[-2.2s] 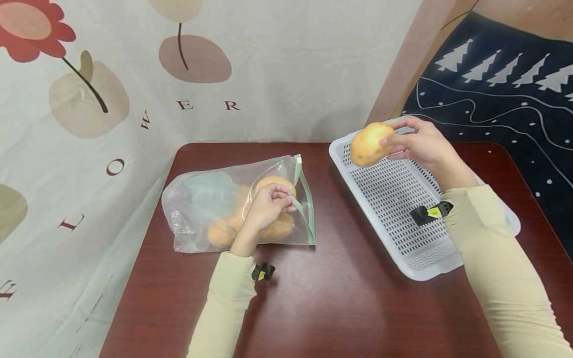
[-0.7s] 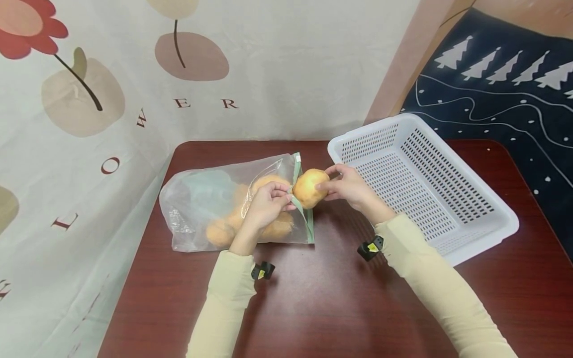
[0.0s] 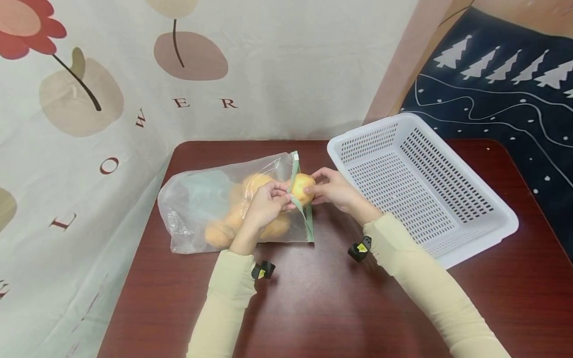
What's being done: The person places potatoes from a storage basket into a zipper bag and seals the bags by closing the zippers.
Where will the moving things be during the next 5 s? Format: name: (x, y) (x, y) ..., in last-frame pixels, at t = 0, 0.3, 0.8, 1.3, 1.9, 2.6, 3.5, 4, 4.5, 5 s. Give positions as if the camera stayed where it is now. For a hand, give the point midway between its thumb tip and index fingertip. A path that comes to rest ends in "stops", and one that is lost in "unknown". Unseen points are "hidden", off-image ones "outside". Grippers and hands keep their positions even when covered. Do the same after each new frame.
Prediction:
yellow potato: (300, 190) (296, 191) (288, 195) (291, 199) (292, 202) (284, 212) (286, 219) stops
right hand: (299, 186) (293, 187) (288, 189) (293, 193) (296, 195) (288, 200) (298, 190) (307, 178) (296, 167) (290, 163)

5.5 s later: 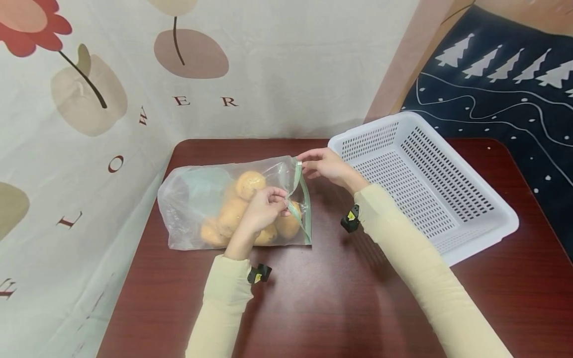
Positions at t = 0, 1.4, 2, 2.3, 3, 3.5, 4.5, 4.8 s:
yellow potato: (287, 220) (296, 215) (297, 216) (297, 215) (307, 202) (306, 198) (293, 196) (289, 195)
clear zipper bag with green seal: (237, 203) (253, 194) (254, 195) (257, 194) (274, 180) (274, 176) (283, 172) (283, 173)
left hand: (280, 201) (273, 194) (275, 198) (272, 195) (271, 190) (299, 213) (256, 190) (246, 192)
right hand: (291, 162) (305, 159) (306, 165) (303, 162) (300, 135) (298, 128) (326, 129) (328, 131)

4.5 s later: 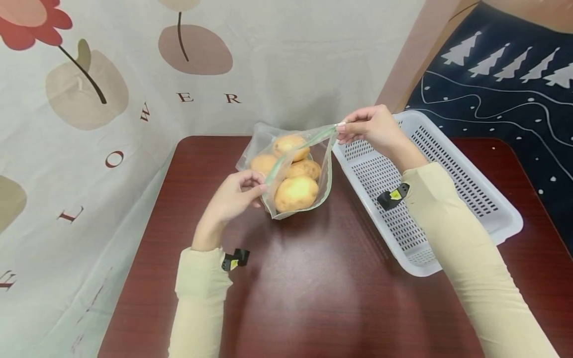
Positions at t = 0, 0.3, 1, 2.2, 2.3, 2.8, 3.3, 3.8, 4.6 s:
yellow potato: (296, 194) (293, 193) (296, 189) (302, 167) (302, 167) (299, 179) (294, 180) (298, 181) hidden
clear zipper bag with green seal: (286, 170) (286, 170) (289, 168) (291, 155) (291, 155) (287, 167) (285, 168) (285, 168) (291, 175)
left hand: (258, 187) (249, 189) (255, 191) (226, 166) (223, 166) (215, 167) (207, 160) (201, 153) (295, 139)
right hand: (330, 127) (332, 129) (336, 128) (350, 133) (351, 133) (349, 144) (345, 147) (337, 144) (333, 146)

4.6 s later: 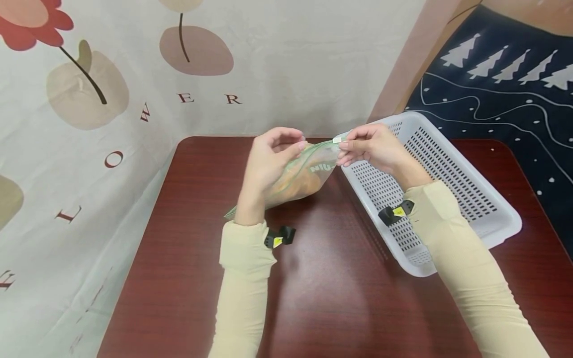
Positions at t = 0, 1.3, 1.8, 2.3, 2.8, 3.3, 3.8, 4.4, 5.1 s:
left hand: (296, 139) (329, 137) (323, 140) (308, 146) (286, 149) (264, 154) (251, 156) (239, 156) (219, 154)
right hand: (334, 147) (329, 147) (329, 147) (330, 144) (339, 140) (349, 140) (352, 141) (356, 141) (358, 142)

